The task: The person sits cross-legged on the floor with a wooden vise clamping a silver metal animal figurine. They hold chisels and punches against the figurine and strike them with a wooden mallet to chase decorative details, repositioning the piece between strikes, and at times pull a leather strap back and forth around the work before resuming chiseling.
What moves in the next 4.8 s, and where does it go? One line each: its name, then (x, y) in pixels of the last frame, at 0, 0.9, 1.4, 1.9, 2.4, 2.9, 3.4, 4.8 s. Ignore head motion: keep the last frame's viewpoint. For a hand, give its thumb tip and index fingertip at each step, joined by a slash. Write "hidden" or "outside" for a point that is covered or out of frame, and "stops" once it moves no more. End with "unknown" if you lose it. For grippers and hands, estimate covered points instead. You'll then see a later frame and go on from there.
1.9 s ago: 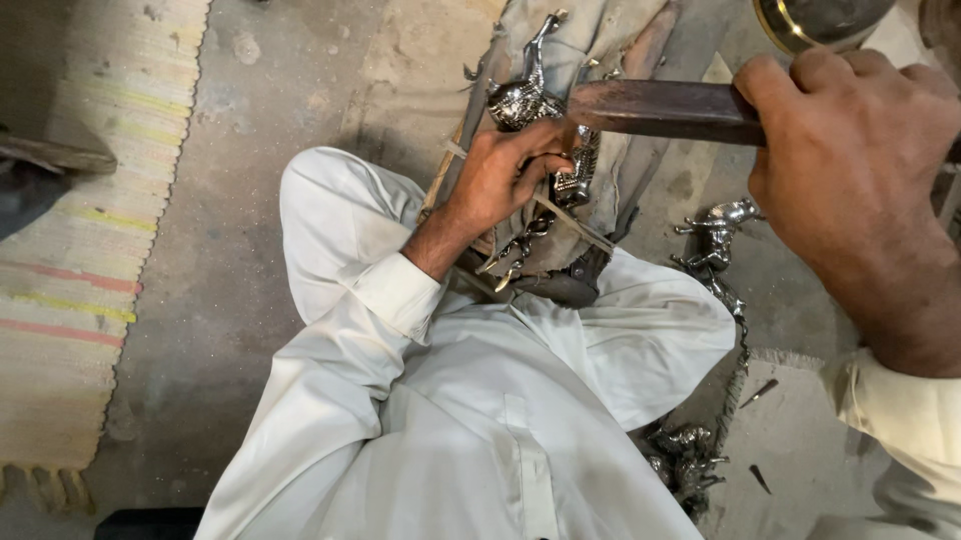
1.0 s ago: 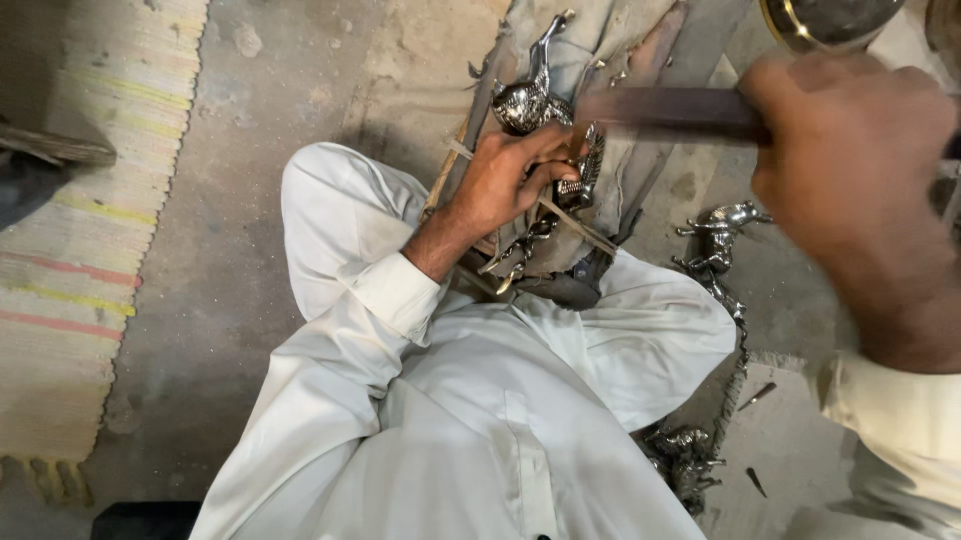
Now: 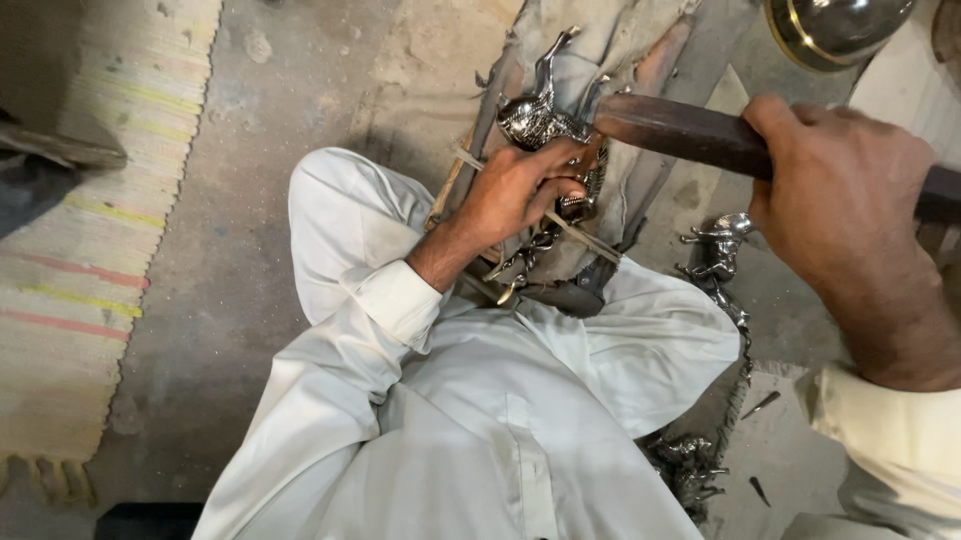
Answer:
dark wooden mallet stick: (781, 153) (611, 350) hidden hidden hidden hidden hidden hidden
small brown-handled chisel: (592, 152) (466, 86) (414, 58) hidden hidden hidden (438, 240) (473, 298)
engraved silver antelope figurine: (553, 135) (553, 135) (553, 135) (555, 149) (541, 208) (527, 229) (533, 206) (556, 236)
grey leather strap: (580, 234) (526, 207) (485, 184) (488, 208) (498, 259) (506, 282) (507, 254) (548, 276)
left hand: (577, 184)/(585, 151) (480, 155)/(476, 129) (443, 37)/(447, 55) (492, 118)/(486, 81) (473, 218)/(458, 212) (470, 271)/(453, 251) (468, 246)/(453, 214) (481, 299)/(488, 267)
right hand: (764, 159)/(768, 131) (624, 287)/(636, 272) (502, 272)/(571, 230) (518, 274)/(566, 207) (590, 321)/(587, 243) (603, 312)/(608, 288) (587, 290)/(622, 256) (641, 292)/(647, 261)

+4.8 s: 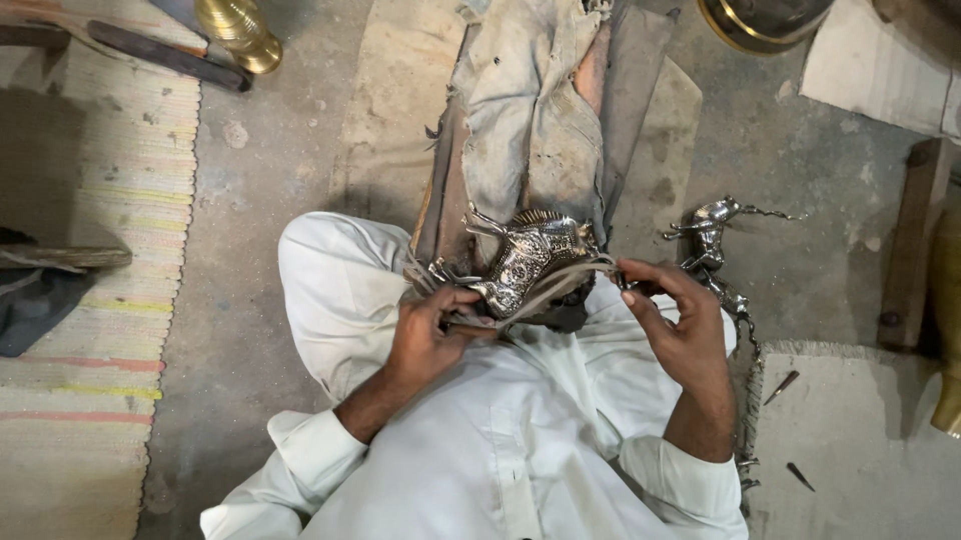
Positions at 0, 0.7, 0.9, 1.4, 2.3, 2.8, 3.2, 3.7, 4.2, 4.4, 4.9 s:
dark wooden mallet stick: hidden hidden hidden hidden hidden hidden hidden hidden (671, 243) (687, 261) (730, 266)
small brown-handled chisel: (467, 328) (430, 297) (389, 280) (370, 237) hidden hidden hidden (308, 111) (575, 167) (610, 191) (609, 208)
engraved silver antelope figurine: (530, 258) (513, 229) (514, 232) (516, 228) (522, 226) (532, 224) (548, 246) stops
grey leather strap: (538, 294) (516, 271) (501, 271) (494, 264) (508, 254) (513, 252) (570, 257) stops
left hand: (475, 328)/(476, 297) (422, 294)/(439, 272) (397, 287)/(412, 265) (376, 253)/(384, 234) (475, 120)/(477, 105) (460, 139)/(469, 147) (418, 163)/(418, 148) (338, 130)/(315, 98) (569, 203)/(574, 174) (600, 217)/(610, 183) (586, 219)/(605, 197)
right hand: (625, 296)/(625, 265) (580, 264)/(581, 242) (589, 270)/(591, 244) (609, 259)/(603, 243) (598, 262)/(594, 241) (599, 267)/(588, 249) (603, 253)/(599, 244) (570, 224)/(570, 211) (658, 253)/(652, 243) (671, 289)/(663, 267) (718, 281)/(751, 248)

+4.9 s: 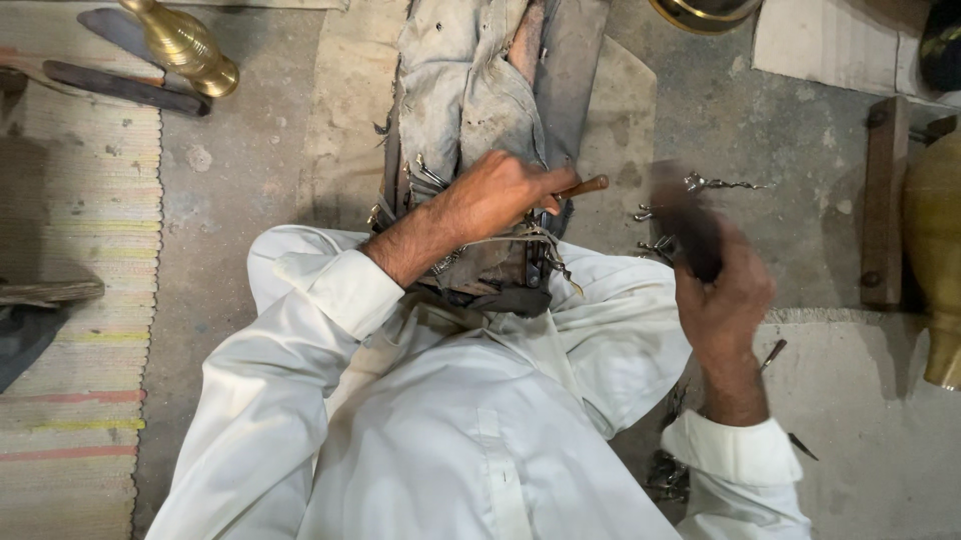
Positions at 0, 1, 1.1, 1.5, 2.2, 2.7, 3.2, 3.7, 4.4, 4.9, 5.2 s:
dark wooden mallet stick: (695, 237) (718, 183) (717, 165) (706, 161) (729, 188) (736, 176) (744, 182) (746, 207) (718, 208) (731, 199) (739, 182)
small brown-handled chisel: (571, 192) (565, 173) (558, 174) (544, 170) (553, 201) (559, 179) (578, 181) (586, 196) (557, 197) (558, 193) (556, 178)
left hand: (550, 205)/(565, 181) (557, 198)/(550, 175) (557, 195)/(546, 175) (546, 193)/(533, 175) (556, 208)/(545, 191) (562, 196)/(548, 177) (569, 206)/(575, 176) (568, 216)/(579, 189) (548, 211)/(542, 193) (525, 205)/(554, 186) (548, 201)/(545, 182)
right hand: (687, 253)/(712, 217) (712, 206)/(709, 157) (711, 184)/(715, 134) (709, 184)/(691, 135) (725, 175)/(715, 156) (728, 187)/(716, 141) (740, 202)/(746, 165) (721, 233)/(735, 195) (711, 203)/(715, 180) (730, 208)/(720, 175) (735, 188)/(729, 160)

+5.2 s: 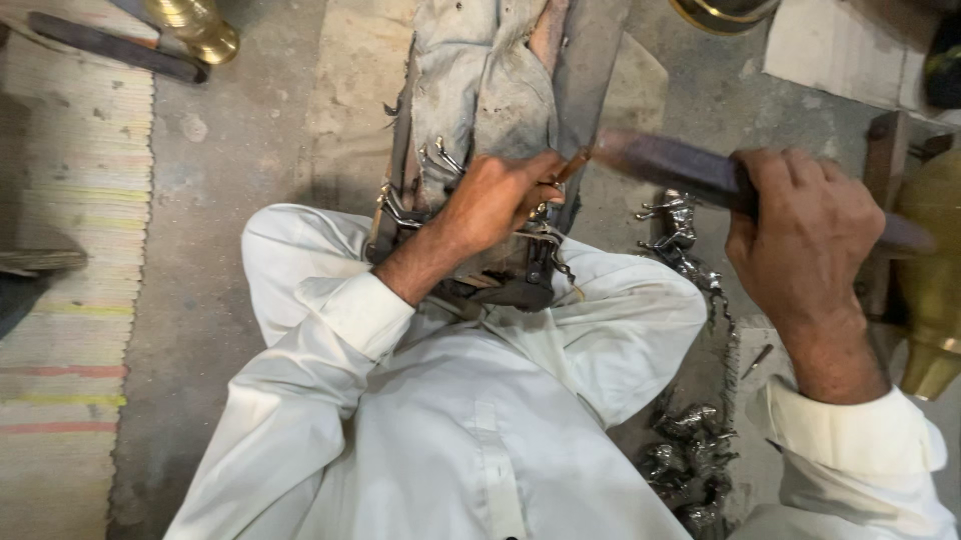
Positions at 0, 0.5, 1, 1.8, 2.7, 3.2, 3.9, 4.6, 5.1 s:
dark wooden mallet stick: (754, 189) (758, 165) (759, 162) (724, 210) (526, 347) stops
small brown-handled chisel: (565, 172) (563, 174) (566, 180) (479, 133) (377, 124) (229, 116) hidden hidden hidden
engraved silver antelope figurine: (487, 189) (487, 189) (487, 189) (487, 189) (487, 189) (487, 189) (480, 204) (488, 242) (486, 242)
grey leather strap: (533, 235) (533, 235) (533, 235) (533, 235) (476, 245) (402, 240) (496, 161) stops
left hand: (555, 195)/(554, 175) (563, 196)/(552, 176) (563, 202)/(551, 181) (507, 164)/(485, 167) (372, 88)/(391, 114) (255, 112)/(264, 140) (487, 253)/(459, 197) (479, 245)/(509, 244) (478, 246)/(503, 250)
right hand: (745, 194)/(743, 166) (740, 176)/(755, 146) (731, 182)/(750, 158) (699, 245)/(729, 233) (554, 254)/(554, 228) (594, 273)/(591, 291) (560, 271)/(557, 261) (513, 283)/(552, 217) (522, 229)/(532, 206)

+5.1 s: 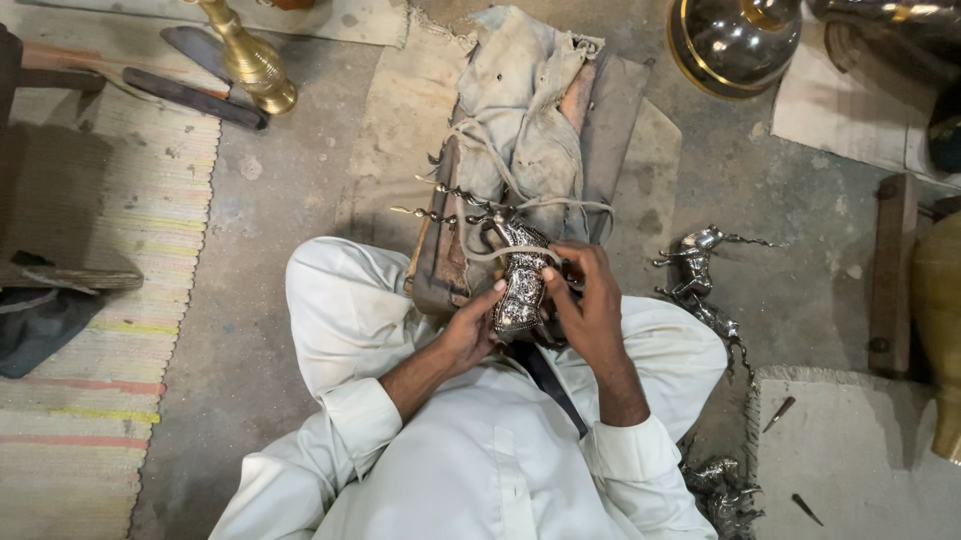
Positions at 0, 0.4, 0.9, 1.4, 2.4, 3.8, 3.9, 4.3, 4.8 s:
small brown-handled chisel: hidden (478, 291) (484, 291) (490, 292) (435, 268) (442, 284) (440, 284) (433, 247) (435, 221)
grey leather strap: (522, 206) (521, 229) (522, 226) (575, 121) (523, 130) stops
left hand: (501, 285)/(525, 289) (493, 296)/(500, 315) (464, 284)/(489, 285) (505, 300)/(507, 323) (436, 274)/(436, 249) (463, 293)/(460, 290) (460, 296)/(455, 292) (461, 267)/(443, 252) (442, 241)/(440, 221)
right hand: (546, 269)/(555, 249) (568, 264)/(571, 259) (395, 286)/(348, 258) (632, 123)/(636, 84) (566, 279)/(577, 276) (614, 250)/(606, 229) (612, 251)/(598, 235) (602, 257)/(596, 256) (649, 225)/(669, 216)

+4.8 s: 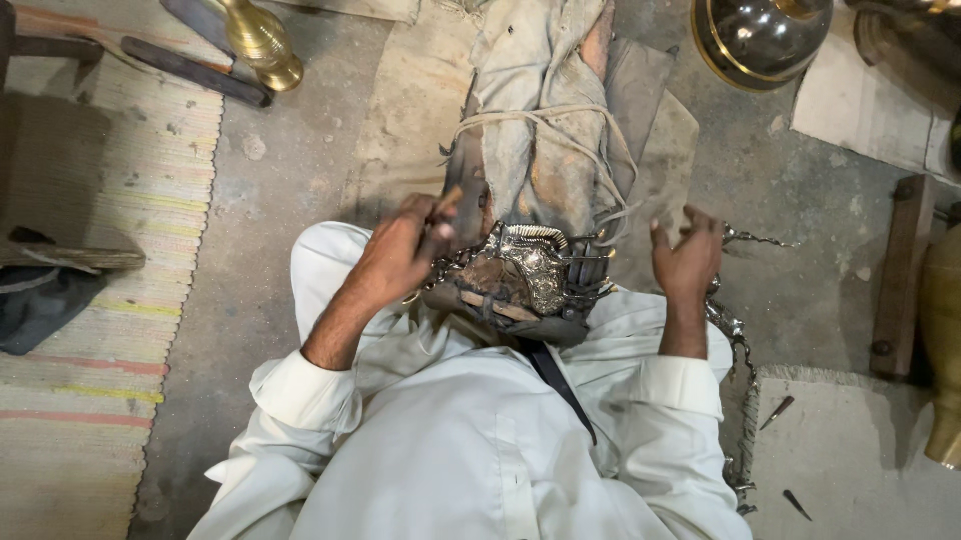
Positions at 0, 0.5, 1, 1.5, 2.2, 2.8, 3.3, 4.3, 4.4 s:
dark wooden mallet stick: (553, 381) (552, 363) (653, 345) (640, 148) (613, 115) (615, 94) (618, 94) (636, 139) (635, 139)
small brown-handled chisel: (443, 210) (444, 177) (493, 174) (492, 182) (495, 183) (494, 181) (499, 181) (494, 171) (498, 170)
left hand: (450, 231)/(448, 210) (461, 201)/(454, 171) (506, 203)/(494, 186) (506, 205)/(488, 188) (511, 211)/(491, 191) (512, 212)/(492, 191) (513, 213)/(494, 187) (511, 203)/(500, 182) (511, 206)/(505, 182)
right hand: (660, 219)/(681, 210) (552, 372)/(566, 359) (658, 344)/(647, 342) (630, 184)/(649, 147) (623, 138)/(596, 91) (626, 129)/(608, 82) (634, 138)/(613, 90) (641, 169)/(641, 127) (629, 179)/(648, 148)

